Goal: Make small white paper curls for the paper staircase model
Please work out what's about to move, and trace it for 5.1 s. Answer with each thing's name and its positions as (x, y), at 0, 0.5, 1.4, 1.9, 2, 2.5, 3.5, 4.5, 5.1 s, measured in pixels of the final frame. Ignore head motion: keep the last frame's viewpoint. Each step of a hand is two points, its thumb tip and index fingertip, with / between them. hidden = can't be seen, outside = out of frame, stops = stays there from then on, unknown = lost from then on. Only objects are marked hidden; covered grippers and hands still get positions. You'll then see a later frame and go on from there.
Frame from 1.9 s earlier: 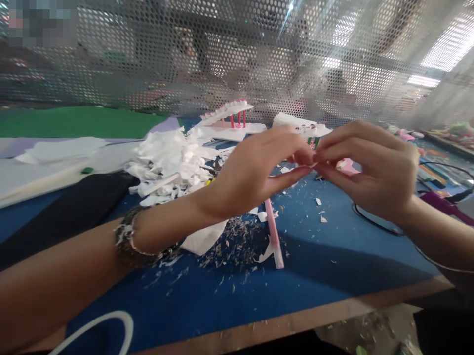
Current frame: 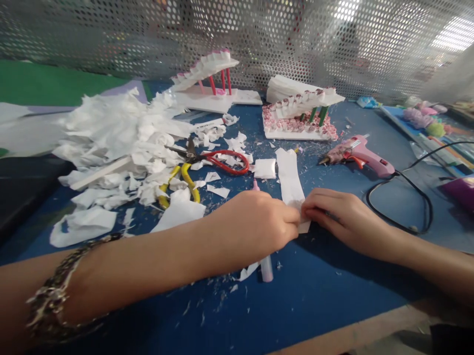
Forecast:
white tissue paper strip: (292, 188) (293, 189) (293, 189) (292, 184) (291, 182) (290, 180) (289, 176) (279, 141) (273, 136)
left hand: (291, 231)/(290, 237) (287, 237)/(290, 241) (296, 238)/(297, 234) (295, 233)/(293, 234) (295, 231)/(290, 233) (297, 228)/(290, 228) (300, 229)/(292, 225) (254, 102)/(266, 92) (254, 101)/(258, 112)
right hand: (309, 211)/(307, 221) (315, 210)/(317, 213) (315, 209)/(321, 214) (309, 236)/(302, 236) (307, 235)/(302, 235) (305, 228)/(304, 230) (303, 225)/(306, 229) (255, 101)/(254, 101) (254, 97)/(259, 97)

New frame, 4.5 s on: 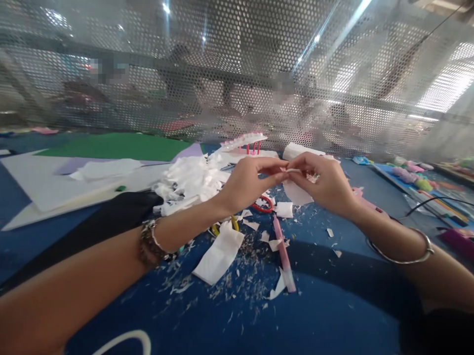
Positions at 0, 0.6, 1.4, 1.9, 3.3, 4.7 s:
left hand: (291, 175)/(294, 168) (290, 174)/(289, 177) (289, 176)/(292, 175) (289, 173)/(295, 174) (300, 180)/(302, 178) (301, 180)/(302, 181)
right hand: (289, 173)/(287, 172) (291, 173)/(292, 172) (292, 176)/(291, 174) (292, 173)/(293, 168) (298, 176)/(309, 176) (302, 176)/(306, 175)

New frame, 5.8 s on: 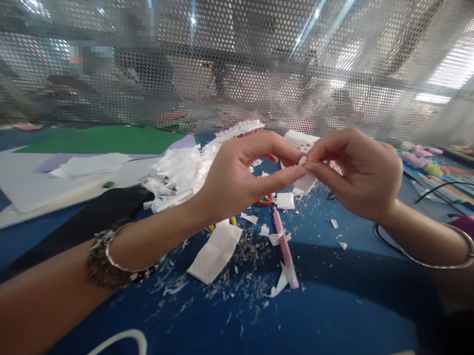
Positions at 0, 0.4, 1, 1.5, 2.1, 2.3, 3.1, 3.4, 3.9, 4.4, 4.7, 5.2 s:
white tissue paper strip: (305, 179) (301, 179) (303, 178) (306, 182) (293, 172) (294, 173) (298, 173) (296, 178) (303, 181) (300, 183) (296, 169) (296, 172)
left hand: (305, 170)/(306, 167) (308, 167)/(301, 166) (309, 164)/(300, 166) (306, 166)/(299, 170) (296, 167)/(296, 168) (293, 166)/(296, 169) (299, 163)/(297, 163) (298, 163)/(290, 157) (302, 170)/(302, 168) (300, 160)/(293, 163) (299, 160)/(289, 167) (299, 167)/(291, 174)
right hand: (303, 171)/(312, 165) (304, 171)/(312, 162) (309, 177)/(294, 172) (307, 169)/(301, 166) (300, 166)/(296, 168) (298, 164)/(297, 167) (301, 157)/(302, 160) (299, 161)/(293, 164) (299, 162)/(303, 162) (296, 175)/(301, 159) (303, 169)/(292, 163) (304, 167)/(300, 170)

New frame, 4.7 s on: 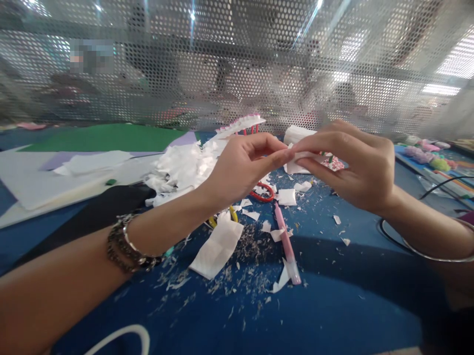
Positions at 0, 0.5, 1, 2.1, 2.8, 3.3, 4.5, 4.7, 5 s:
white tissue paper strip: (298, 163) (297, 166) (301, 166) (307, 173) (309, 176) (300, 178) (305, 168) (306, 172) (307, 174)
left hand: (301, 154)/(290, 162) (300, 160)/(292, 168) (303, 168)/(305, 166) (300, 165)/(303, 160) (304, 170)/(307, 170) (307, 166)/(293, 171) (298, 165)/(309, 167) (299, 164)/(307, 167) (304, 165)/(305, 145)
right hand: (305, 162)/(293, 157) (306, 160)/(302, 164) (306, 161)/(305, 165) (311, 164)/(308, 163) (307, 166)/(315, 166) (305, 173)/(296, 172) (310, 161)/(309, 162) (308, 166)/(311, 163) (309, 169)/(313, 168)

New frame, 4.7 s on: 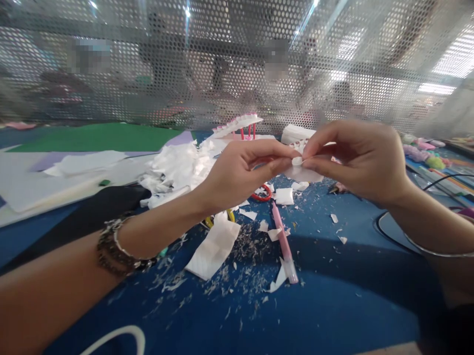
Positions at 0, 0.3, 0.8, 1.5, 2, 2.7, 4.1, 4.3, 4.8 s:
white tissue paper strip: (301, 171) (303, 173) (304, 159) (299, 159) (294, 163) (305, 163) (309, 171) (307, 169) (300, 166)
left hand: (294, 162)/(303, 165) (300, 163)/(300, 144) (307, 171)/(312, 160) (301, 154)/(294, 161) (299, 166)/(293, 169) (297, 165)/(306, 160) (309, 174)/(308, 174) (305, 161)/(301, 165) (307, 161)/(295, 168)
right hand: (303, 165)/(306, 162) (304, 167)/(308, 167) (304, 164)/(312, 160) (308, 165)/(295, 154) (305, 167)/(295, 168) (305, 156)/(309, 155) (306, 173)/(320, 162) (308, 173)/(315, 157) (313, 172)/(298, 165)

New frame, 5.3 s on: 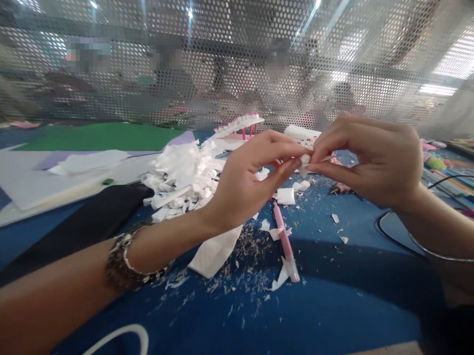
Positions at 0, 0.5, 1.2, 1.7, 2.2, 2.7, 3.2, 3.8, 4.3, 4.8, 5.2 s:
white tissue paper strip: (305, 162) (305, 158) (297, 175) (308, 158) (305, 154) (311, 155) (309, 155) (302, 156) (302, 154) (302, 156) (307, 152)
thin wooden toothpick: hidden (318, 157) (313, 168) (318, 161) (319, 156) (326, 157) (323, 157) hidden hidden hidden hidden
left hand: (303, 165)/(315, 162) (303, 165)/(316, 158) (307, 157)/(298, 165) (312, 175)/(322, 130) (303, 166)/(339, 112) (307, 162)/(330, 120) (313, 159)/(322, 147) (307, 153)/(302, 149) (301, 152)/(298, 152) (306, 158)/(305, 153) (306, 164)/(318, 150)
right hand: (310, 174)/(314, 169) (314, 162)/(318, 163) (302, 174)/(307, 177) (306, 167)/(317, 167) (304, 172)/(320, 163) (309, 173)/(325, 166) (310, 166)/(327, 164) (308, 163)/(309, 160) (310, 169)/(299, 157) (311, 162)/(311, 158) (311, 161)/(318, 158)

